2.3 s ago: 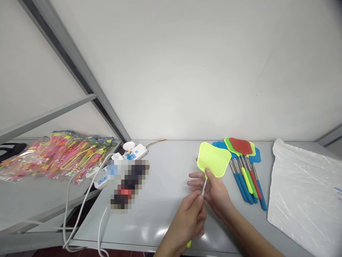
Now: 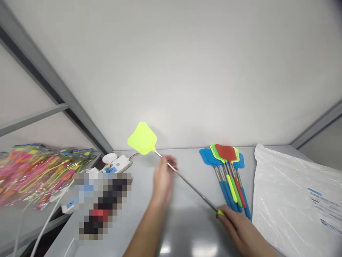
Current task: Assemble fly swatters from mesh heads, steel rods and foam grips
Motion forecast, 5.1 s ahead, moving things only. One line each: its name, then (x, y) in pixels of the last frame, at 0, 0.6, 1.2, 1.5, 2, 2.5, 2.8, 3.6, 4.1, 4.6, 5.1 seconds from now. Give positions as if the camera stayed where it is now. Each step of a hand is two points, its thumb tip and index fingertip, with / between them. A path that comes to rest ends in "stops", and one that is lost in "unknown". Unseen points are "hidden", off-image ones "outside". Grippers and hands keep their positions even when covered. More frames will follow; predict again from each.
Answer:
neon yellow telescopic fly swatter: (174, 168) (153, 159) (149, 165) (151, 156) (139, 156) (158, 165) (172, 180) (172, 199) (189, 197) (215, 168) (224, 163)
left hand: (164, 155)/(172, 160) (159, 160)/(173, 165) (140, 152)/(152, 160) (162, 159)/(174, 169) (172, 170)/(187, 179) (153, 162)/(167, 160) (186, 182)/(196, 184) (165, 181)/(175, 178) (170, 183)/(177, 179) (203, 159)/(208, 160) (217, 173)/(218, 169)
right hand: (218, 216)/(217, 223) (223, 216)/(220, 220) (246, 229)/(237, 219) (236, 218)/(229, 215) (247, 220)/(238, 218) (233, 221)/(227, 225) (223, 216)/(217, 219) (203, 220)/(202, 233) (204, 215)/(201, 228) (227, 192)/(225, 188) (228, 170)/(237, 171)

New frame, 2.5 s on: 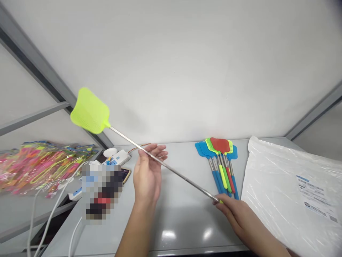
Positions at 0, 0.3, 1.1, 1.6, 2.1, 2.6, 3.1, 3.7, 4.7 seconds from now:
neon yellow telescopic fly swatter: (147, 153) (162, 167) (161, 183) (176, 182) (203, 157) (214, 153) (191, 157) (161, 181) (171, 176)
bunch of colorful fly swatters: (221, 163) (221, 163) (221, 163) (221, 163) (221, 163) (219, 161) (197, 163) (171, 178) (174, 173)
left hand: (142, 151)/(157, 150) (175, 169)/(185, 171) (157, 170)/(166, 167) (161, 171)/(169, 169) (194, 150)/(199, 151) (208, 164)/(210, 160) (186, 174)/(192, 152) (176, 191)/(171, 171) (236, 214)/(234, 191)
right hand: (217, 203)/(213, 207) (209, 199)/(205, 202) (191, 202)/(191, 214) (191, 198)/(190, 209) (214, 179)/(214, 176) (219, 160)/(228, 162) (194, 170)/(200, 160) (192, 184)/(192, 162) (261, 207)/(259, 188)

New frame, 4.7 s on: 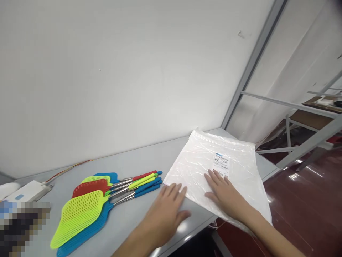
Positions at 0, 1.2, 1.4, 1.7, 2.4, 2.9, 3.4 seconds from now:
neon yellow telescopic fly swatter: (110, 197) (110, 200) (101, 205) (105, 194) (107, 186) (109, 183) (109, 183)
bunch of colorful fly swatters: (115, 191) (118, 196) (109, 199) (110, 192) (110, 183) (113, 180) (113, 180)
white plastic mailer bag: (218, 171) (187, 168) stops
left hand: (184, 209)/(184, 186) (141, 206)/(135, 177) (139, 197)/(132, 181) (137, 188)/(129, 175) (126, 200)/(129, 190) (132, 214)/(134, 191) (103, 192)/(106, 182)
right hand: (205, 191)/(205, 175) (154, 192)/(150, 173) (133, 204)/(128, 182) (133, 194)/(128, 175) (130, 203)/(124, 189) (135, 216)/(131, 194) (136, 215)/(131, 196)

